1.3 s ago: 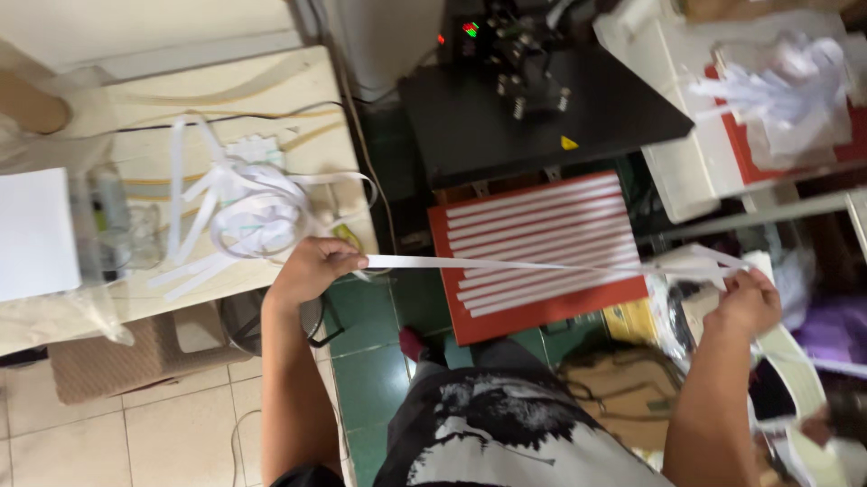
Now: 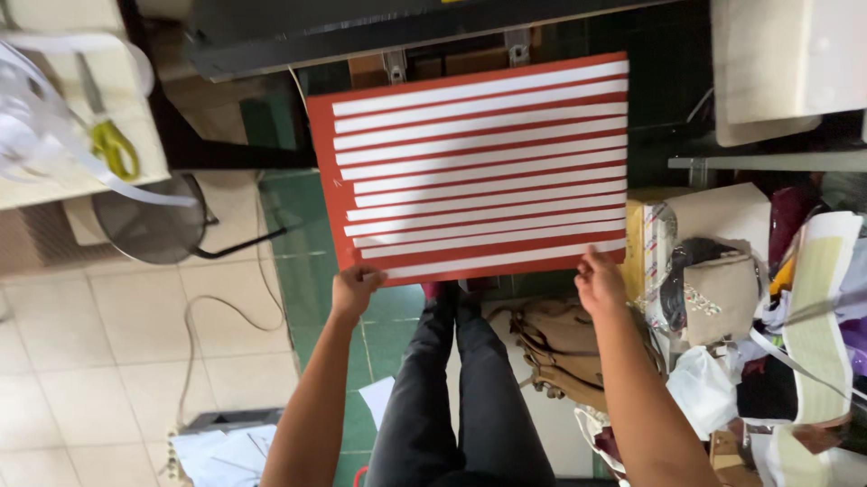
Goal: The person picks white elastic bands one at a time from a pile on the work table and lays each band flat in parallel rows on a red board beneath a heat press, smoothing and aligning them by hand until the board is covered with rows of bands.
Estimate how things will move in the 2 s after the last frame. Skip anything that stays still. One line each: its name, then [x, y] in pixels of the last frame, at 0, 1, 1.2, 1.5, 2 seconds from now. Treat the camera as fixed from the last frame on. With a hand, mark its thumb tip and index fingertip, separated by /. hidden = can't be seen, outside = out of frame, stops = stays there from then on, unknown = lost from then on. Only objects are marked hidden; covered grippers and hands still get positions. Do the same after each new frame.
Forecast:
left hand: [388, 265]/[384, 267] [374, 266]/[365, 269] [375, 264]/[366, 268] [374, 265]/[365, 267] [367, 263]/[353, 271]
right hand: [586, 233]/[587, 239] [615, 230]/[614, 236] stops

